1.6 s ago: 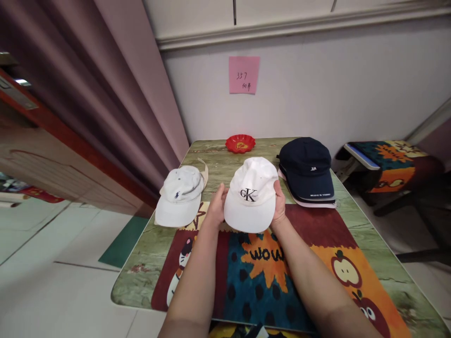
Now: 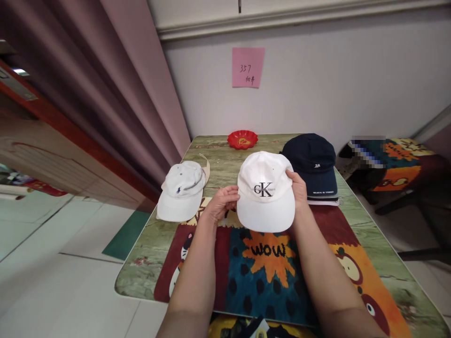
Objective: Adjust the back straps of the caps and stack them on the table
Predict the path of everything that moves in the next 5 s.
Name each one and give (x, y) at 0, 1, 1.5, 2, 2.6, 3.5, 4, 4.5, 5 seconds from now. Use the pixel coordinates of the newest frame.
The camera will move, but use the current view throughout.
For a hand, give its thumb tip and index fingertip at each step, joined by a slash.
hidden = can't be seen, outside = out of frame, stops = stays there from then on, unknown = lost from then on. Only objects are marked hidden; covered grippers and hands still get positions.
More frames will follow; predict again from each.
white cap with black CK logo: (266, 192) (250, 187) (247, 186) (250, 186) (248, 187) (248, 185) stops
left hand: (241, 197)/(240, 190) (227, 188)/(229, 181) (235, 186)/(239, 181) (244, 194)/(239, 185) (243, 188)/(242, 184) (247, 187)/(244, 187) (235, 182)/(232, 183) stops
right hand: (284, 171)/(272, 168) (274, 182)/(268, 178) (253, 184)/(252, 183) (261, 188)/(266, 188) (248, 186)/(248, 185) (247, 183)/(248, 189) (249, 178)/(246, 184) (247, 183)/(245, 186) (247, 185)/(246, 188)

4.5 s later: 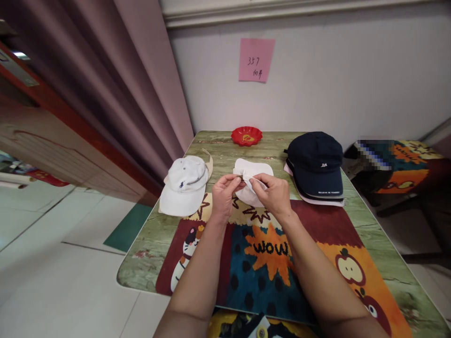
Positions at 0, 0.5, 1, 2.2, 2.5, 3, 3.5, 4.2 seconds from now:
left hand: (241, 178)/(238, 178) (242, 179)/(240, 177) (242, 179)/(239, 179) (245, 181)/(243, 178) (245, 182)/(243, 179) (245, 181)/(242, 178) (250, 184)/(250, 183) (247, 183)/(246, 182)
right hand: (253, 180)/(250, 183) (253, 182)/(251, 185) (256, 183)/(255, 181) (258, 181)/(255, 185) (263, 177)/(257, 179) (259, 183)/(258, 187) (251, 183)/(251, 184) (249, 183)/(250, 182)

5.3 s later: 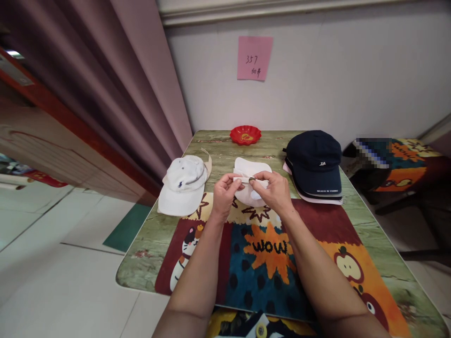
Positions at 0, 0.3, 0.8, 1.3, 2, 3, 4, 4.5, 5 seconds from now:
white cap with black CK logo: (251, 181) (252, 181) (251, 184) (250, 183) (255, 187) (255, 185) (249, 139) (326, 129) (319, 151)
left hand: (242, 179)/(241, 179) (245, 182)/(243, 171) (235, 184)/(237, 183) (225, 179)/(228, 173) (228, 179)/(229, 174) (224, 175)/(237, 176) (231, 176)/(232, 173) (232, 181)/(232, 180) (231, 181)/(232, 180)
right hand: (252, 180)/(252, 182) (248, 183)/(250, 184) (263, 184)/(261, 186) (276, 174)/(268, 174) (273, 184)/(269, 178) (277, 169)/(277, 165) (276, 167)/(276, 160) (332, 164)/(335, 163) (335, 174)/(342, 170)

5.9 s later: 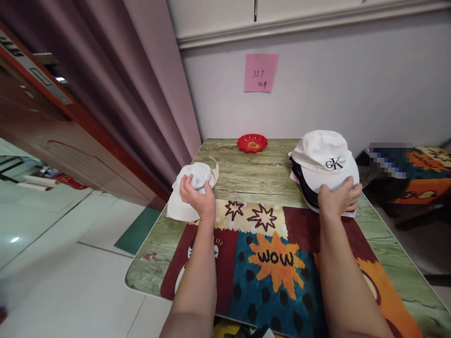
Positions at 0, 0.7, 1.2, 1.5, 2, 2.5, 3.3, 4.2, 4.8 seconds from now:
bluish-white cap with small navy emblem: (192, 188) (194, 183) (234, 173) (260, 184) (273, 182) (268, 190) (262, 201) (260, 201) (259, 198)
left hand: (206, 183)/(193, 177) (193, 182)/(192, 184) (211, 181)/(212, 181) (239, 187)/(238, 187) (248, 187)/(257, 211) unknown
right hand: (322, 188)/(348, 177) (316, 174)/(320, 166) (264, 181)/(261, 182) (272, 178)/(272, 172) (289, 181)/(286, 163) unknown

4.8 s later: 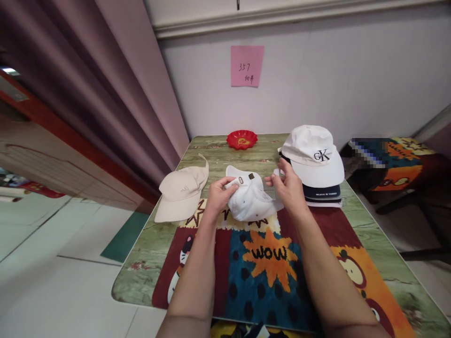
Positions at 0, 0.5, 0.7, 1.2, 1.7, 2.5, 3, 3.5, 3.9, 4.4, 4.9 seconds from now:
left hand: (239, 186)/(238, 183) (241, 190)/(237, 186) (243, 191)/(241, 186) (257, 190)/(258, 179) (246, 185)/(245, 180) (247, 187)/(249, 181) (240, 187)/(236, 180) (242, 189)/(237, 181) (244, 189)/(242, 182) stops
right hand: (271, 175)/(277, 158) (262, 176)/(265, 175) (258, 178)/(260, 180) (253, 180)/(257, 182) (249, 184)/(247, 183) (250, 184)/(251, 192) (263, 170)/(259, 177) (250, 182)/(251, 187) (249, 186)/(248, 193) (249, 188)/(252, 197) (248, 189)/(250, 199)

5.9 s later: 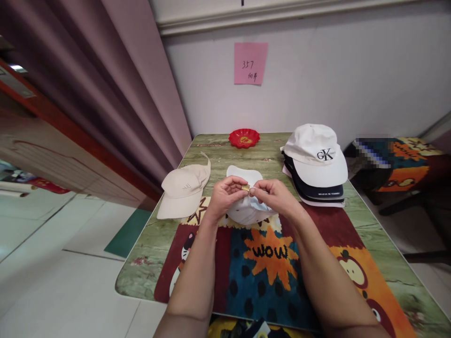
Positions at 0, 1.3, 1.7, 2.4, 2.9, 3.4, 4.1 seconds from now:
right hand: (250, 190)/(257, 201) (253, 188)/(256, 193) (250, 189)/(255, 194) (248, 188)/(254, 195) (258, 201)/(257, 203) (257, 190)/(261, 199) (254, 188)/(256, 193)

